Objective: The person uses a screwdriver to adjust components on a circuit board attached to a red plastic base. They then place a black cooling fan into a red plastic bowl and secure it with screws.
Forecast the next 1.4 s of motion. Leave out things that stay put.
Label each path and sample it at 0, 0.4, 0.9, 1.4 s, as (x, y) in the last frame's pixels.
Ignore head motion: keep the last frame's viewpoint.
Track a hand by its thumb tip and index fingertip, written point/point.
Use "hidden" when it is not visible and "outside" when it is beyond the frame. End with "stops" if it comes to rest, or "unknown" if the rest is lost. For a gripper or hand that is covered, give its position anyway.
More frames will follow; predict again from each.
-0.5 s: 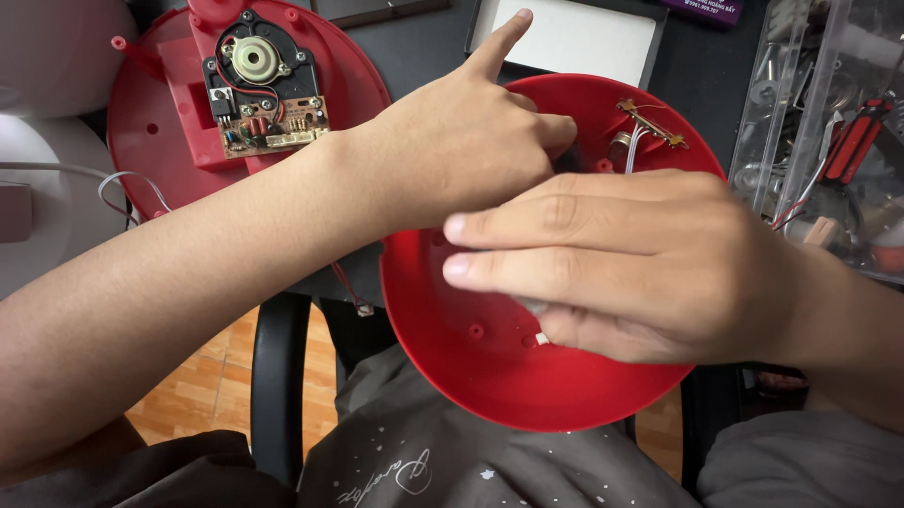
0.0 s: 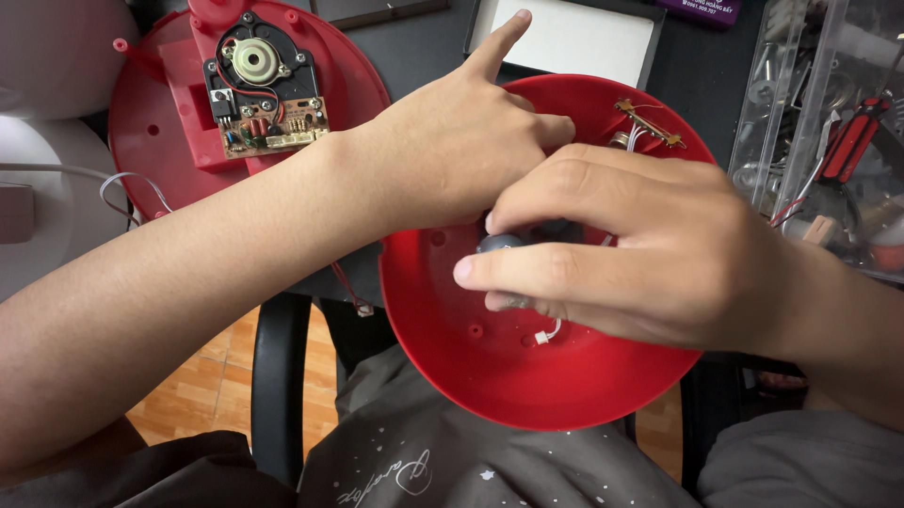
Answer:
left hand: (534, 155)/(527, 178) (537, 154)/(531, 176) (531, 159)/(513, 181) (518, 176)/(506, 182)
right hand: (495, 286)/(464, 272) (497, 274)/(456, 260) (494, 278)/(452, 268) (484, 287)/(489, 256)

